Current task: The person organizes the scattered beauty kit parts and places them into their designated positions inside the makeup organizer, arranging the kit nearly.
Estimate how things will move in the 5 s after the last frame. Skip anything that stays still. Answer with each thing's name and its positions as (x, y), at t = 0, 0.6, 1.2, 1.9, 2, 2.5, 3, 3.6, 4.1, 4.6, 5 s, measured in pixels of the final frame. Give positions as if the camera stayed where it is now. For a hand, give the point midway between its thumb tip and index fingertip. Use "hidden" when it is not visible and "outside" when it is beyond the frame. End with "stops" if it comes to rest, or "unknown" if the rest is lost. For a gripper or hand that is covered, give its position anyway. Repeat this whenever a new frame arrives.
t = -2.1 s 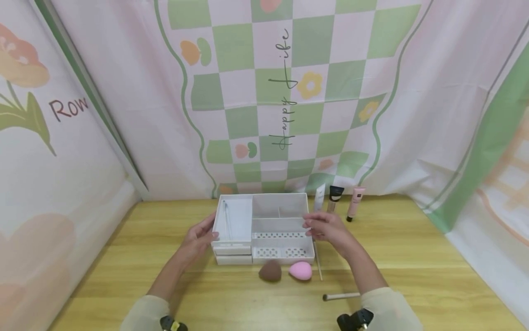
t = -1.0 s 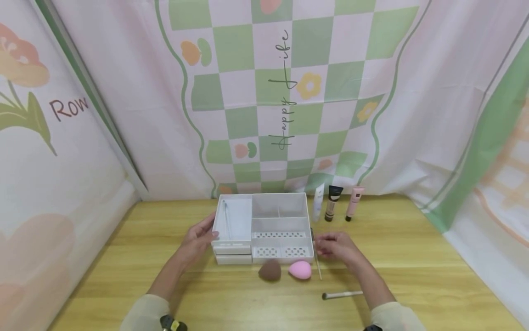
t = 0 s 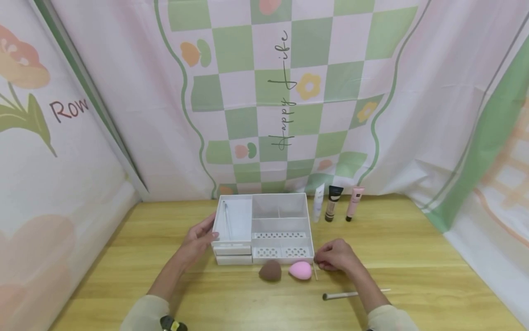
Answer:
thin white makeup brush with dark tip: (314, 257) (316, 258) (317, 257) (319, 256) (319, 256) (319, 253) (319, 249) (320, 243) (319, 238) (314, 235) (307, 232)
right hand: (327, 259) (327, 260) (329, 263) (330, 264) (330, 263) (330, 260) (330, 254) (332, 250) (328, 244) (323, 241) (317, 236)

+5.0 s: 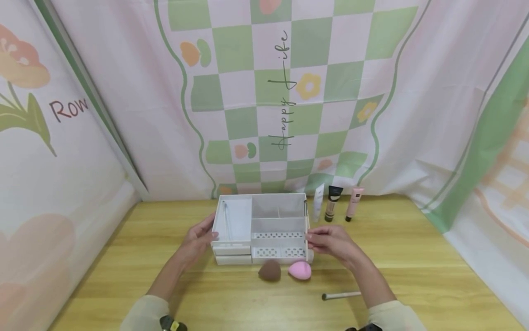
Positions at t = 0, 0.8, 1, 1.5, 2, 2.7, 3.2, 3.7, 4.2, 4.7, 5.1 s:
thin white makeup brush with dark tip: (307, 232) (289, 226) (285, 225) (274, 222) (265, 218) (250, 215) (246, 216) (243, 216) (242, 217) stops
right hand: (316, 236) (300, 231) (296, 230) (286, 227) (276, 222) (262, 219) (256, 220) stops

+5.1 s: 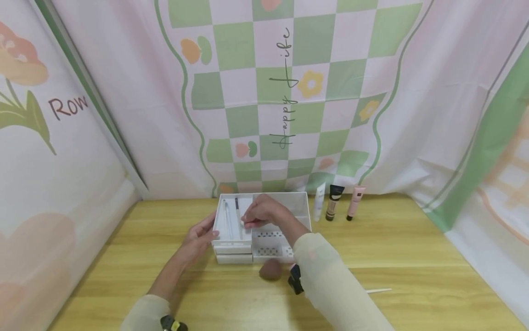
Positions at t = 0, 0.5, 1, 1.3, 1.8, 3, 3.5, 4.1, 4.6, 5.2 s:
white makeup brush with rounded brown bristles: (369, 291) (369, 291) (369, 291) (369, 291) (369, 291) (369, 291) (356, 289) (357, 292) (356, 288) (349, 275)
right hand: (254, 220) (254, 219) (269, 210) (287, 209) (321, 219) (370, 279) (364, 294) (364, 296) (364, 294) (359, 281)

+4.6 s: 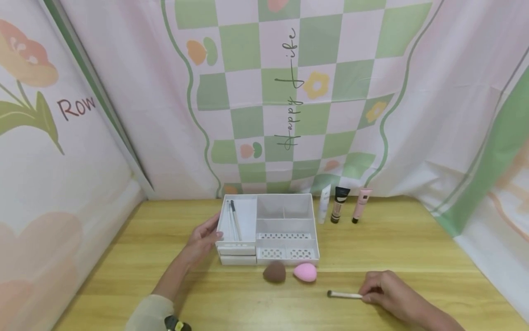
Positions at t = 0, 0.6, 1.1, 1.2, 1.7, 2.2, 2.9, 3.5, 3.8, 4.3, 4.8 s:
white makeup brush with rounded brown bristles: (362, 296) (356, 283) (344, 259) (340, 253) (318, 239) (300, 226) (286, 215) (284, 223) (284, 229) (283, 234) (283, 235)
right hand: (370, 299) (365, 286) (354, 262) (351, 257) (330, 240) (312, 227) (297, 217) (294, 225) (295, 229) (297, 235) (295, 236)

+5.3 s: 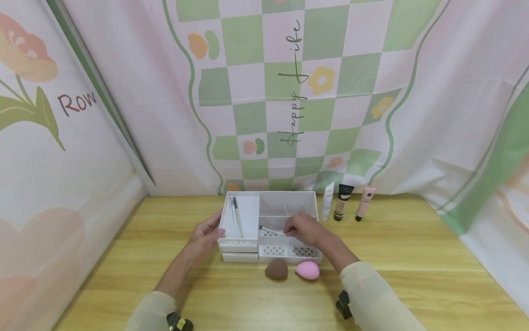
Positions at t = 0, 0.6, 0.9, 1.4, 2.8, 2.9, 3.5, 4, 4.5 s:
brown makeup sponge: (276, 269) (276, 269) (276, 269) (276, 269) (275, 270) (275, 269) (277, 248) stops
right hand: (298, 234) (299, 234) (302, 239) (296, 259) (288, 270) (288, 270) (291, 251) (286, 247) (285, 250)

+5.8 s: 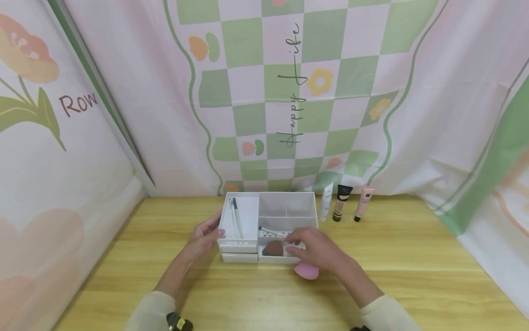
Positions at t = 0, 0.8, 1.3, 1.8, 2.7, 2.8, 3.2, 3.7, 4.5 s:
pink makeup sponge: (307, 270) (307, 270) (307, 270) (308, 269) (298, 247) stops
right hand: (298, 247) (316, 263) (316, 271) (318, 273) (309, 249) (309, 248) (308, 251) (309, 250) (319, 240)

